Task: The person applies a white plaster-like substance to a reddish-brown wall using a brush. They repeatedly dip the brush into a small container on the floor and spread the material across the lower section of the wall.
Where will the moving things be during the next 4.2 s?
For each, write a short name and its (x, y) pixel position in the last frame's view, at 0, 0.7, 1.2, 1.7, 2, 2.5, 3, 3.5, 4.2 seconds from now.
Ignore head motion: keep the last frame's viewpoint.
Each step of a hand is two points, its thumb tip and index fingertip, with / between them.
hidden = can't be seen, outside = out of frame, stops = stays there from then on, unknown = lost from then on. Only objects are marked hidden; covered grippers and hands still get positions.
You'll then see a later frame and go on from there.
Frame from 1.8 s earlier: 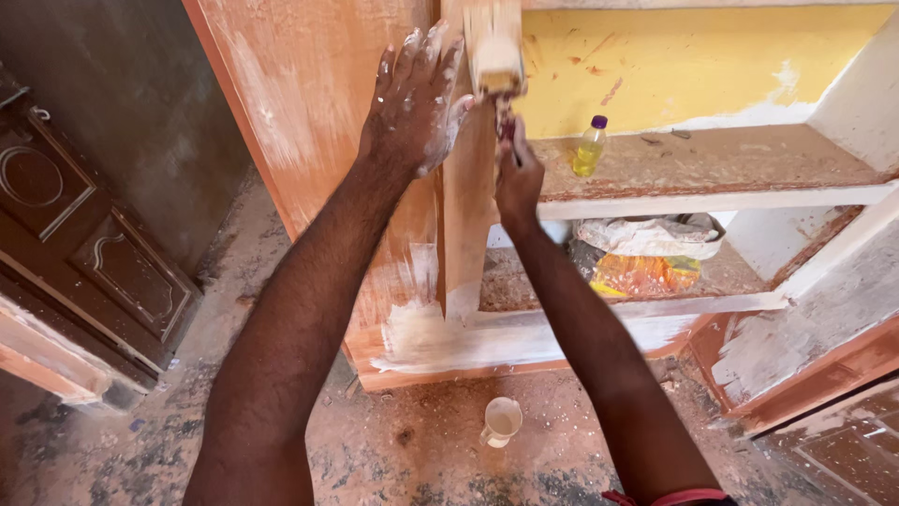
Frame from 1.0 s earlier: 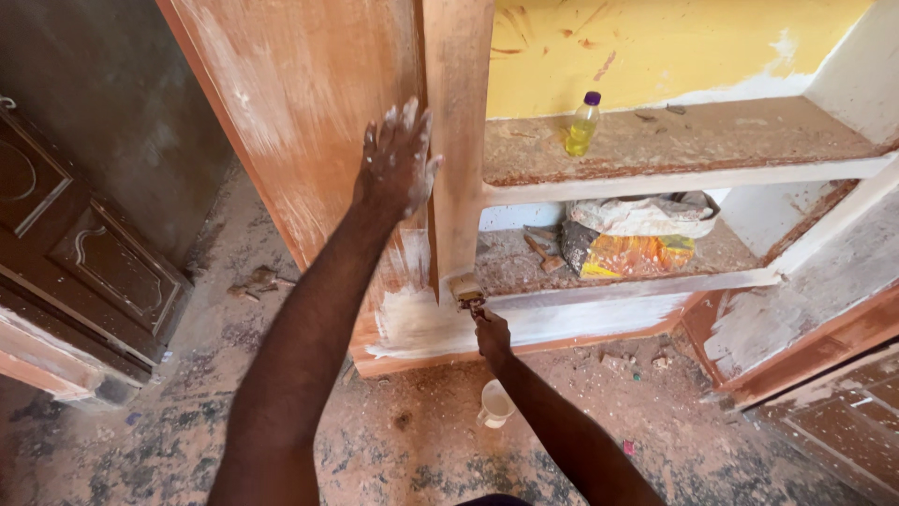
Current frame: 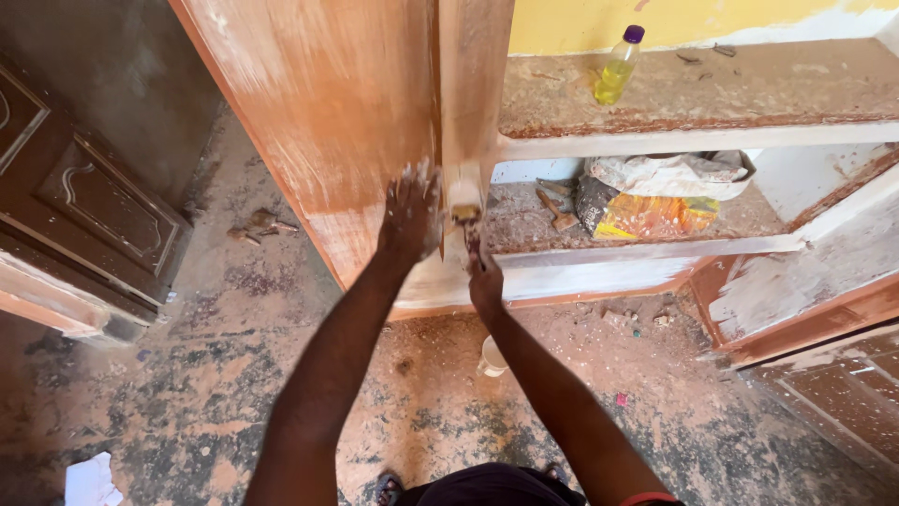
wide paintbrush with dark red handle: (468, 219) (474, 253) (490, 235) (462, 284) (460, 270) (473, 222) (478, 268) (494, 190) (491, 198)
left hand: (453, 207)/(440, 157) (455, 256)/(441, 211) (444, 253)/(431, 205) (452, 269)/(438, 222) (449, 272)/(436, 223) (437, 247)/(417, 200) (452, 244)/(436, 199) (457, 218)/(443, 174) (443, 198)/(428, 150)
right hand: (462, 223)/(460, 212) (472, 249)/(464, 246) (491, 255)/(504, 233) (458, 275)/(465, 262) (455, 262)/(450, 267) (479, 250)/(492, 225) (475, 264)/(479, 251) (497, 203)/(490, 205) (492, 216)/(488, 208)

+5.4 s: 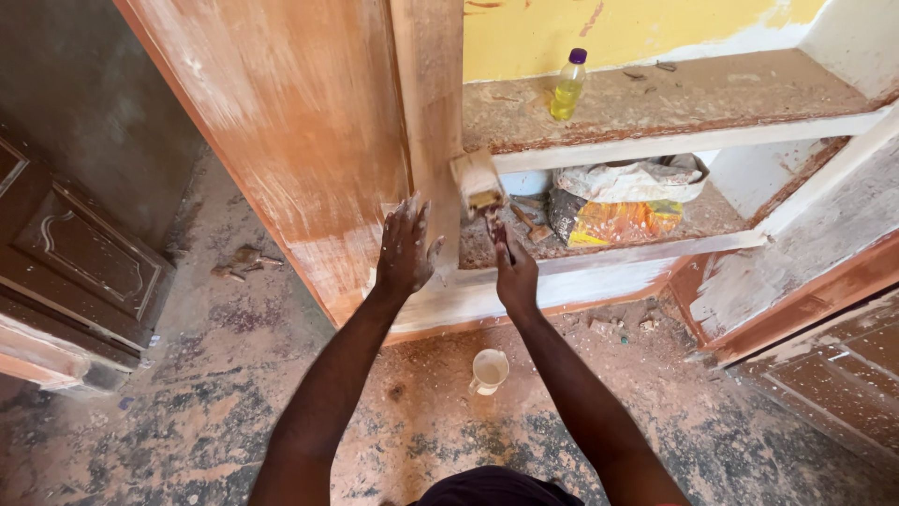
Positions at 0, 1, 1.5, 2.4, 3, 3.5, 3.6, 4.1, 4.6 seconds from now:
wide paintbrush with dark red handle: (486, 204) (562, 212) (438, 226) (519, 200) (462, 292) (505, 379) (510, 383) (511, 374) (499, 364)
left hand: (447, 237)/(430, 192) (440, 254)/(419, 210) (427, 247)/(411, 208) (426, 261)/(405, 220) (441, 306)/(420, 266) (461, 375)/(442, 335) (465, 380)/(447, 341) (479, 378)/(465, 340) (485, 369)/(472, 335)
right hand: (492, 227)/(497, 206) (559, 236)/(573, 216) (450, 253)/(453, 243) (523, 226)/(524, 191) (479, 316)/(480, 294) (510, 385)/(515, 375) (511, 388)/(517, 378) (510, 382)/(515, 379) (499, 362)/(499, 364)

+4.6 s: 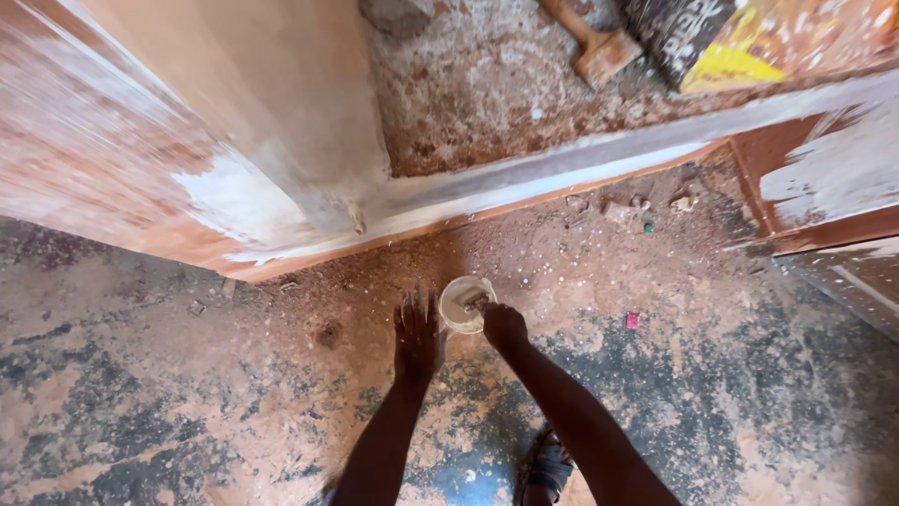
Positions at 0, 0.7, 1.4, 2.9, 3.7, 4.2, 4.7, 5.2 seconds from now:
wide paintbrush with dark red handle: (478, 301) (471, 297) (499, 317) (521, 330) hidden hidden hidden hidden
left hand: (458, 320)/(433, 275) (461, 317)/(438, 273) (471, 319)/(443, 274) (443, 324)/(410, 260) unknown
right hand: (477, 299)/(478, 299) (470, 299)/(471, 294) (523, 336)/(505, 314) (532, 344)/(524, 336) unknown

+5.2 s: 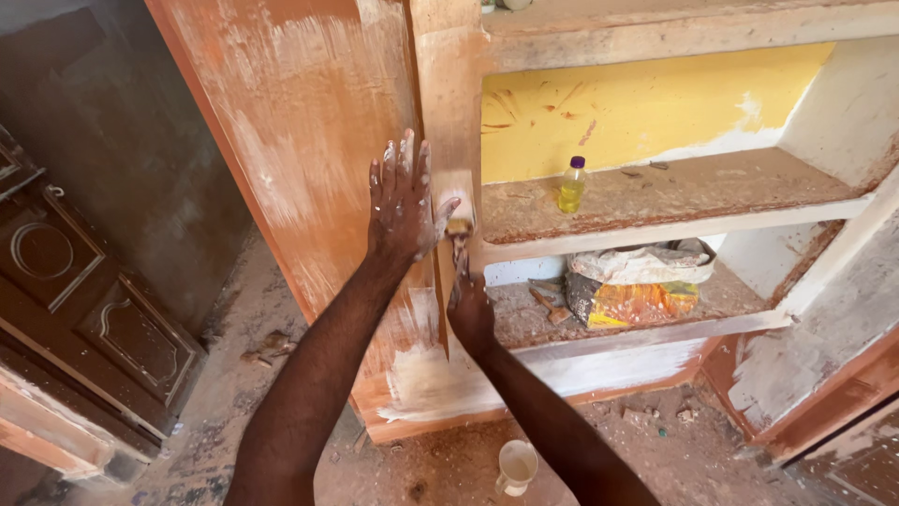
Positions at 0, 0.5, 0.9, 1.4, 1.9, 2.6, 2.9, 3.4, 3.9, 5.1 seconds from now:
wide paintbrush with dark red handle: (457, 229) (481, 232) (482, 98) (478, 169) (468, 243) (464, 297) (461, 228) (481, 287) (605, 261) (609, 273)
left hand: (457, 203)/(421, 140) (450, 207)/(414, 148) (462, 175)/(424, 113) (467, 170)/(433, 102) (467, 178)/(433, 116) (460, 195)/(431, 135) (455, 199)/(426, 140) (462, 224)/(445, 171) (502, 244)/(490, 215) (539, 240)/(518, 224)
right hand: (452, 276)/(456, 254) (482, 280)/(489, 249) (478, 168)/(485, 132) (481, 236)/(484, 198) (471, 286)/(471, 253) (469, 309)/(467, 296) (473, 263)/(472, 241) (491, 324)/(488, 300) (623, 276)/(613, 263) (627, 274)/(611, 265)

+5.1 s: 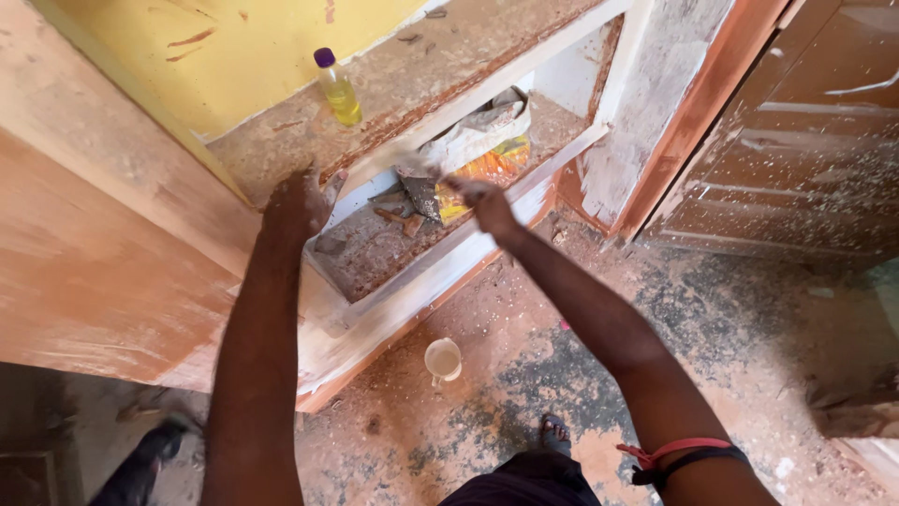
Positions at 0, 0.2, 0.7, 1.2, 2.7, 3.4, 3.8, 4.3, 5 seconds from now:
wide paintbrush with dark red handle: (435, 174) (505, 131) (405, 222) (437, 182) (459, 332) (473, 347) (467, 377) (457, 393) (481, 373)
left hand: (347, 172)/(316, 160) (349, 174)/(314, 160) (349, 172)/(307, 150) (344, 165)/(294, 147) (419, 323)/(381, 291) (450, 395)/(403, 377) (442, 426)/(386, 391) (446, 458)/(393, 416) (465, 407)/(424, 390)
right hand: (452, 169)/(435, 164) (514, 144)/(508, 130) (401, 234)/(400, 246) (455, 171)/(436, 160) (460, 335)/(452, 323) (475, 353)/(469, 341) (466, 383)/(465, 367) (452, 400)/(453, 384) (482, 380)/(486, 368)

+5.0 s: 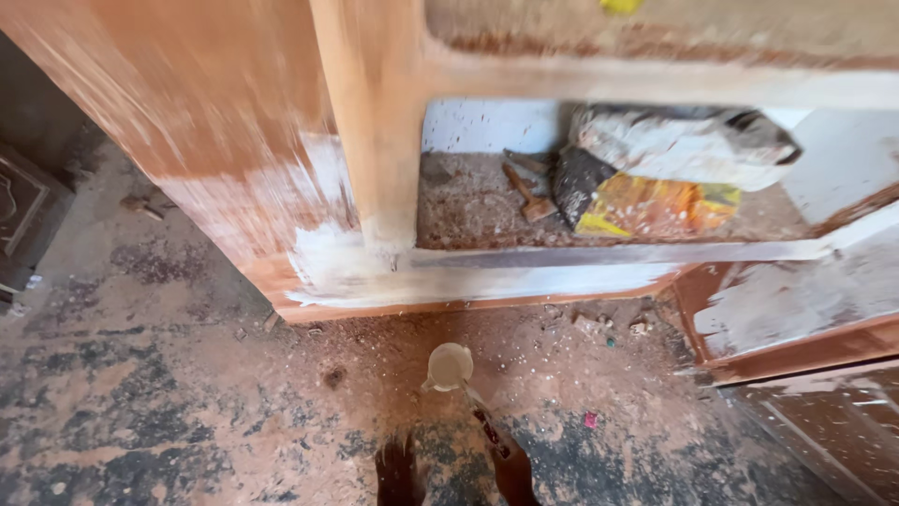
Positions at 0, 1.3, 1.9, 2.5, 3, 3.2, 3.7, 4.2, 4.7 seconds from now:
wide paintbrush with dark red handle: (480, 413) (463, 362) (454, 361) (452, 359) (454, 363) (456, 360) (472, 367) (483, 373) (483, 365)
left hand: (442, 440)/(413, 391) (449, 374)/(428, 342) (448, 365)/(431, 339) (439, 366)/(429, 341) stops
right hand: (478, 423)/(488, 412) (473, 378)/(476, 366) (461, 363)/(457, 353) (453, 362)/(457, 357) (457, 367)/(459, 360) (462, 372)/(465, 365) (491, 386)/(489, 379) (505, 393)/(505, 388) (503, 376)/(507, 373)

